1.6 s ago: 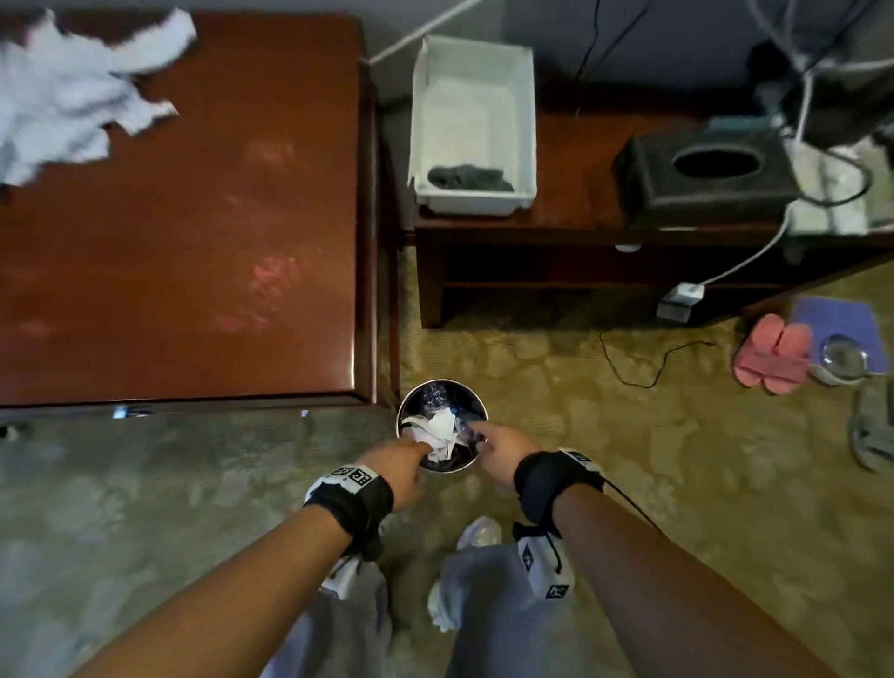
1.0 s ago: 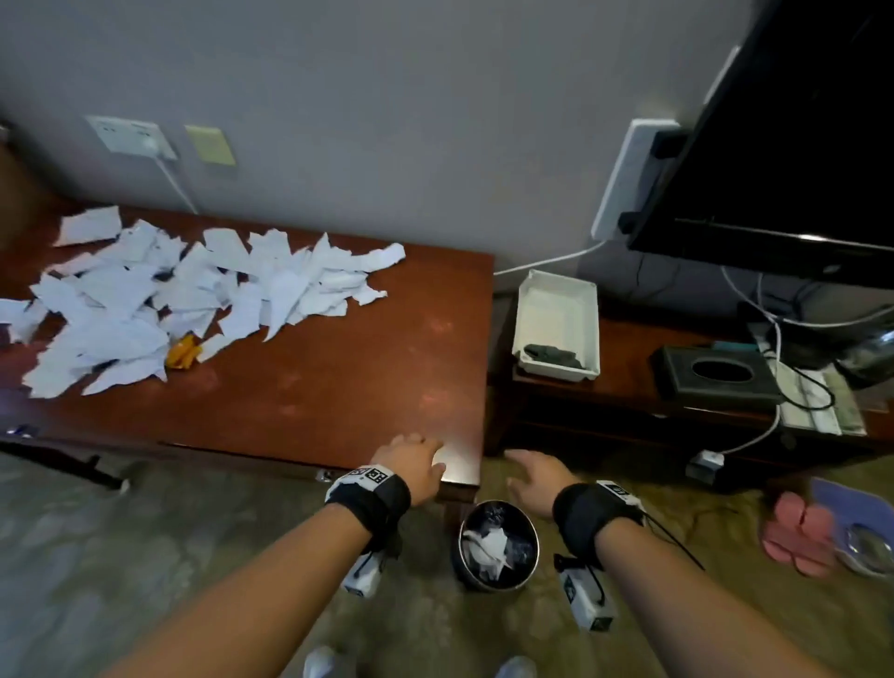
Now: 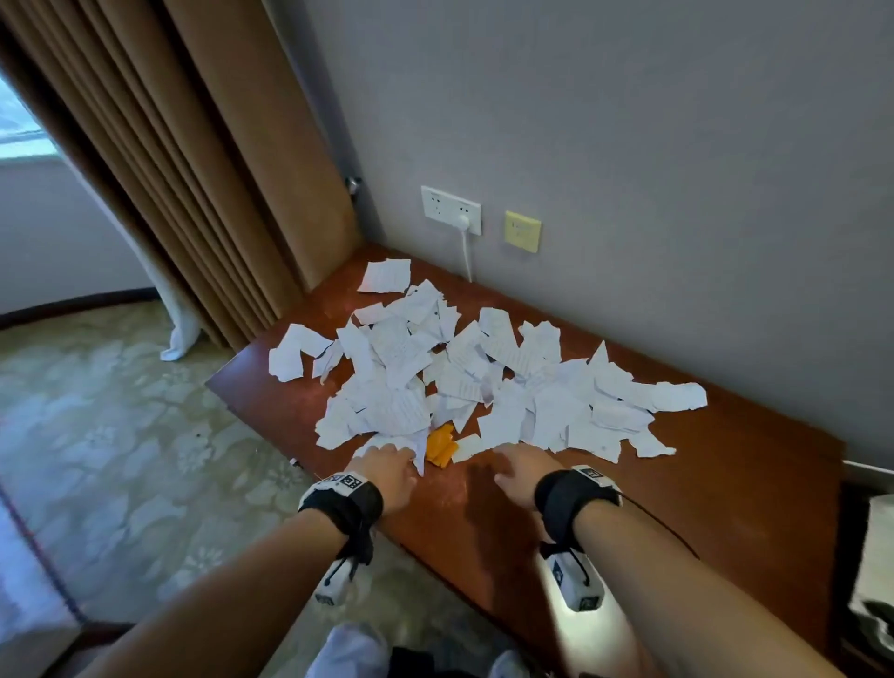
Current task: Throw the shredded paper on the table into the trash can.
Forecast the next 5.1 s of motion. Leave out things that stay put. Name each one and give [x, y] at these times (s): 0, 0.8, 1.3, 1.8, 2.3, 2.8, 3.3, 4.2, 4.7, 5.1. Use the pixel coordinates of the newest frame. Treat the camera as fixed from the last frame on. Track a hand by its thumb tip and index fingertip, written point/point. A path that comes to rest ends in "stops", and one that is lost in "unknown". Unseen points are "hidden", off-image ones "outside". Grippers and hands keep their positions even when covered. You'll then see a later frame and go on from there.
orange wrapper: [441, 445] [441, 445] [437, 447] [437, 440] [477, 453] [508, 460] [504, 433] [467, 472] [488, 452] [482, 456]
bunch of torn white paper: [538, 408] [538, 408] [538, 408] [538, 408] [538, 408] [538, 408] [508, 433] [508, 447] [512, 435] [523, 431]
bunch of torn white paper: [391, 419] [391, 419] [391, 419] [391, 419] [412, 427] [412, 422] [422, 392] [388, 422] [395, 410] [412, 396]
left hand: [415, 472]/[412, 451] [376, 436]/[394, 411] [381, 428]/[390, 414] [381, 425]/[389, 414] [393, 447]/[417, 409] [391, 414]/[402, 415] [410, 378]/[419, 370] [374, 407]/[375, 397] [377, 401]/[385, 378] [402, 379]/[404, 368]
right hand: [496, 471]/[496, 443] [434, 442]/[456, 432] [444, 453]/[447, 456] [433, 443]/[432, 450] [485, 458]/[483, 455] [501, 462]/[502, 448] [502, 440]/[496, 442] [480, 458]/[476, 460] [492, 435]/[501, 438] [488, 436]/[504, 422]

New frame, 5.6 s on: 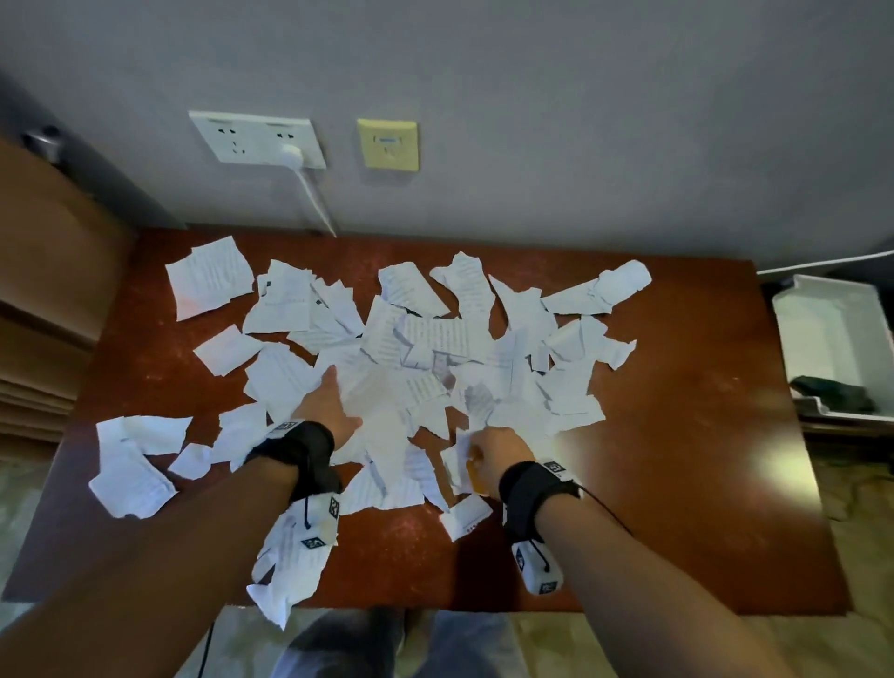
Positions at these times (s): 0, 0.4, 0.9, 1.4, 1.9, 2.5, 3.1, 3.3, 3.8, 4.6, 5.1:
orange wrapper: [476, 474] [531, 442] [506, 450] [516, 478] [514, 427] [514, 446] [594, 415] [598, 465] [564, 502] [585, 469] [671, 498]
bunch of torn white paper: [489, 412] [501, 416] [489, 416] [495, 449] [492, 420] [493, 436] [574, 386] [574, 444] [546, 468] [572, 433] [655, 458]
bunch of torn white paper: [380, 426] [380, 423] [378, 435] [376, 442] [416, 438] [410, 494] [429, 469] [479, 464] [517, 512] [508, 464] [522, 451]
left hand: [361, 417]/[329, 367] [359, 427]/[334, 389] [359, 423]/[335, 390] [360, 415]/[341, 402] [405, 438]/[392, 418] [394, 484]/[394, 441] [422, 447]/[403, 408] [469, 454]/[445, 414] [493, 500]/[490, 468] [487, 448]/[481, 431] [503, 436]/[489, 408]
right hand: [478, 456]/[474, 450] [525, 421]/[535, 423] [512, 432]/[507, 413] [517, 459]/[501, 434] [511, 405]/[519, 387] [508, 421]/[511, 397] [594, 389]/[615, 399] [593, 437]/[613, 439] [564, 476]/[556, 451] [594, 443]/[591, 447] [693, 479]/[679, 460]

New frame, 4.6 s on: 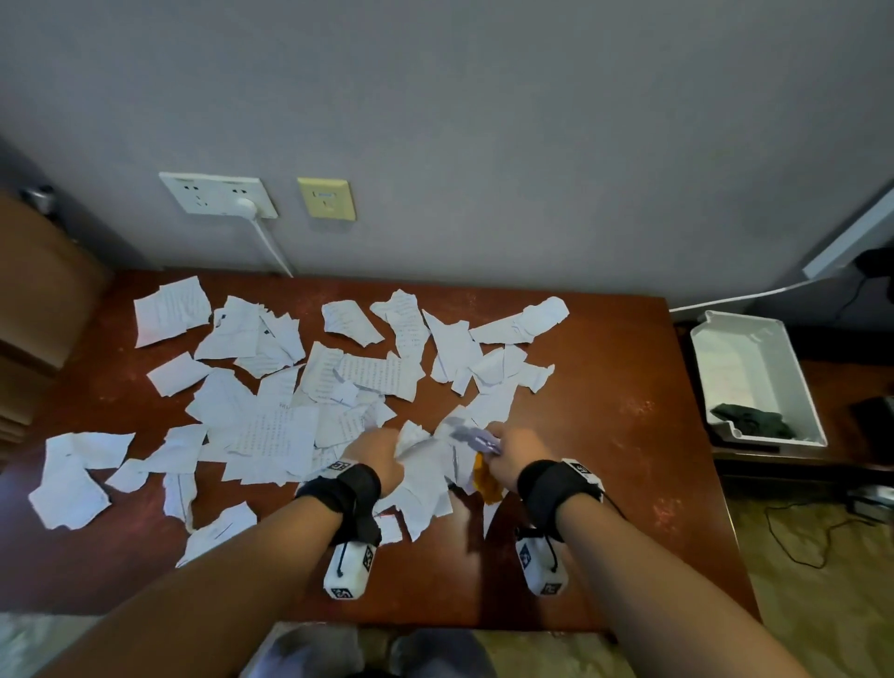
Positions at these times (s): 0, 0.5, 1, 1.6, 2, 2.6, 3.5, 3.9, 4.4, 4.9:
orange wrapper: [485, 477] [512, 567] outside outside outside outside [744, 638] [728, 648] [730, 668] [728, 668]
bunch of torn white paper: [468, 440] [527, 445] [657, 530] [843, 599] [849, 579] [836, 601] [651, 580] [643, 576] [654, 589] [650, 600]
bunch of torn white paper: [419, 475] [425, 453] [545, 518] [735, 589] [757, 577] outside [653, 628] [642, 627] [640, 629] [648, 636]
triangular white paper scrap: hidden [477, 466] [611, 550] hidden hidden [717, 548] stops
left hand: [397, 458]/[396, 444] [401, 441]/[394, 418] [529, 513]/[525, 508] [727, 597]/[731, 602] [766, 570]/[766, 572] outside/[883, 670] [662, 608]/[655, 598] [644, 605]/[643, 601] [654, 621]/[639, 609] [646, 634]/[644, 621]
right hand: [495, 453]/[490, 455] [561, 476]/[553, 460] [720, 596]/[726, 603] outside outside outside/[887, 621] [670, 600]/[672, 588] [657, 603]/[661, 579] [675, 608]/[673, 601] [665, 612]/[662, 591]

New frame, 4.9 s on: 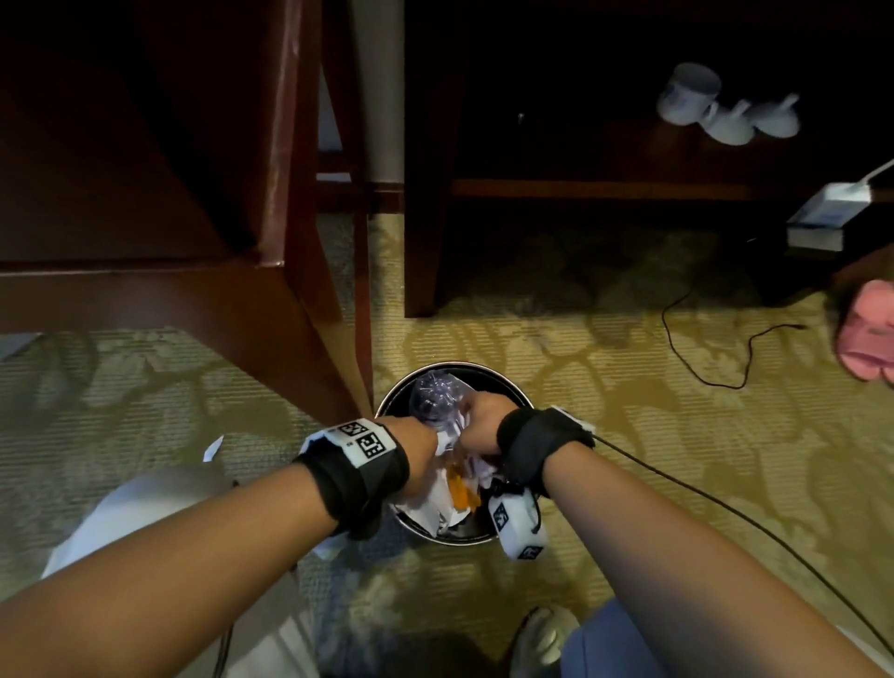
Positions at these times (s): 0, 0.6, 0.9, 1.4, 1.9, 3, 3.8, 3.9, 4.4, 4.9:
orange wrapper: [461, 488] [501, 504] [501, 504] [501, 504] [501, 504] hidden hidden hidden hidden hidden
bunch of torn white paper: [433, 500] [443, 506] [440, 494] [435, 474] [435, 474] [435, 474] hidden hidden hidden hidden
left hand: [401, 490]/[411, 469] [423, 535]/[431, 492] unknown
right hand: [458, 450]/[464, 420] [455, 458]/[458, 462] unknown

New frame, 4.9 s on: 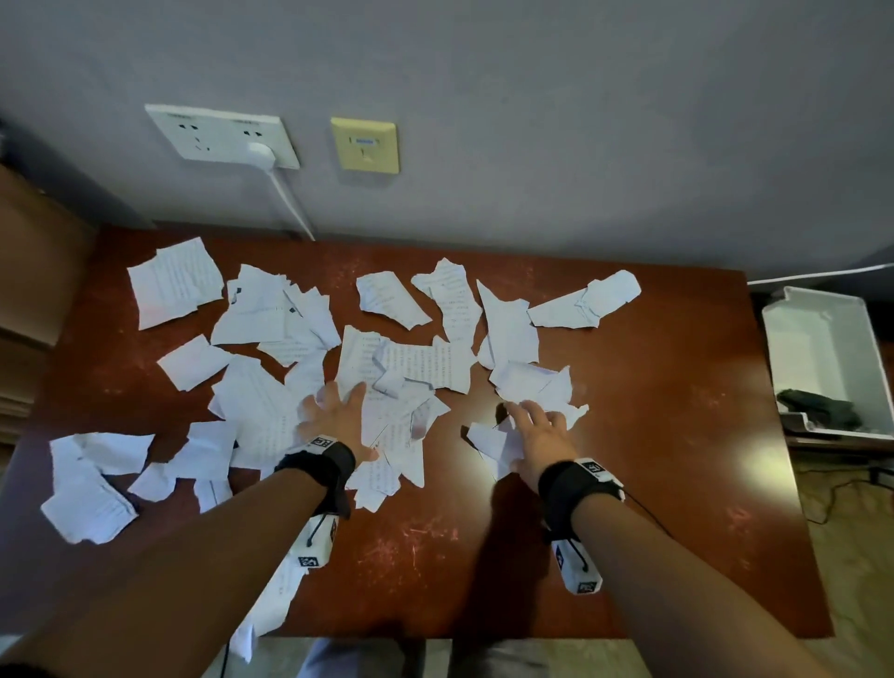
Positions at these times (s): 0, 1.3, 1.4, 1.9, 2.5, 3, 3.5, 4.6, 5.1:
handful of white paper scraps: [535, 396] [449, 396] [441, 395] [426, 386] [477, 399] [484, 413] [436, 420] [421, 372] [471, 385]
handful of written paper scraps: [384, 426] [384, 444] [377, 447] [355, 446] [364, 444] [366, 448] [363, 451] [347, 462] [387, 466]
left hand: [376, 448]/[358, 381] [364, 429]/[363, 417] [348, 419]/[347, 414] [341, 416]/[334, 418] [321, 445]/[304, 397] [330, 453]/[315, 405] [326, 446]/[327, 417] [303, 473]/[301, 466] [328, 482]/[351, 424]
right hand: [520, 460]/[506, 406] [427, 440]/[418, 418] [433, 438]/[423, 416] [442, 447]/[428, 415] [520, 433]/[520, 387] [500, 444]/[516, 410] [425, 460]/[447, 397] [464, 416]/[457, 395] [509, 462]/[487, 389]

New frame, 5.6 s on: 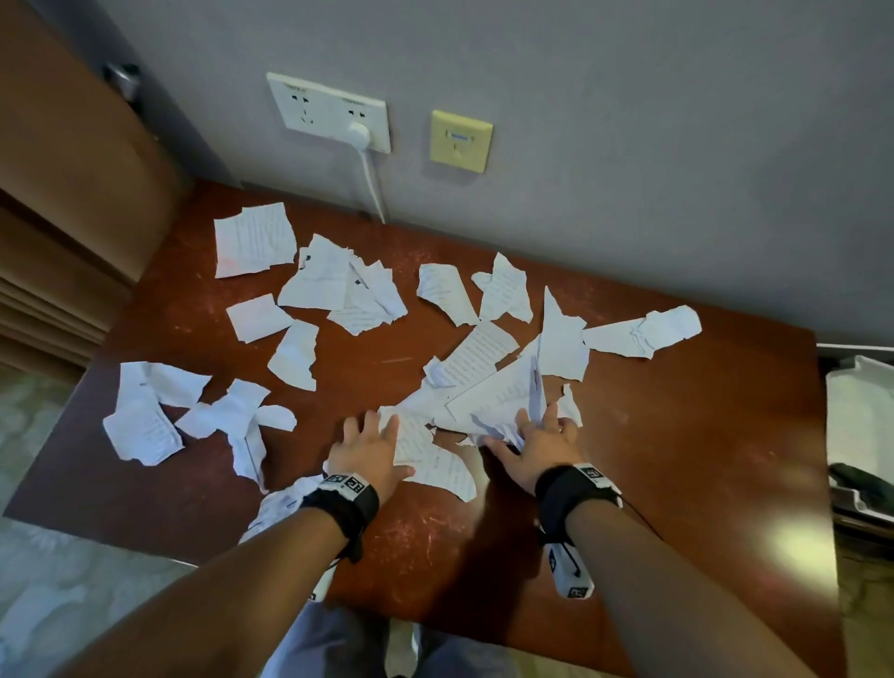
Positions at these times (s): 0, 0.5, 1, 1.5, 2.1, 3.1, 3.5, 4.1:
handful of white paper scraps: [503, 403] [479, 410] [486, 437] [457, 407] [451, 453] [331, 441] [214, 576] [208, 591]
handful of written paper scraps: [426, 450] [414, 442] [410, 436] [314, 449] [319, 517] [262, 414] [178, 454] [181, 509]
long torn white paper piece: [284, 506] [284, 506] [284, 506] [284, 506] [234, 598] [213, 595] hidden hidden
left hand: [412, 461]/[392, 410] [386, 446]/[391, 414] [372, 443]/[380, 436] [291, 464]/[287, 448] [287, 526]/[293, 478] [237, 414]/[232, 422] [135, 482]/[133, 487] [146, 528]/[140, 532]
right hand: [488, 438]/[518, 420] [508, 445]/[516, 435] [512, 470]/[515, 454] [487, 441]/[485, 384] [481, 488]/[487, 459] [336, 462]/[367, 432] [257, 578]/[262, 557] [239, 607]/[244, 563]

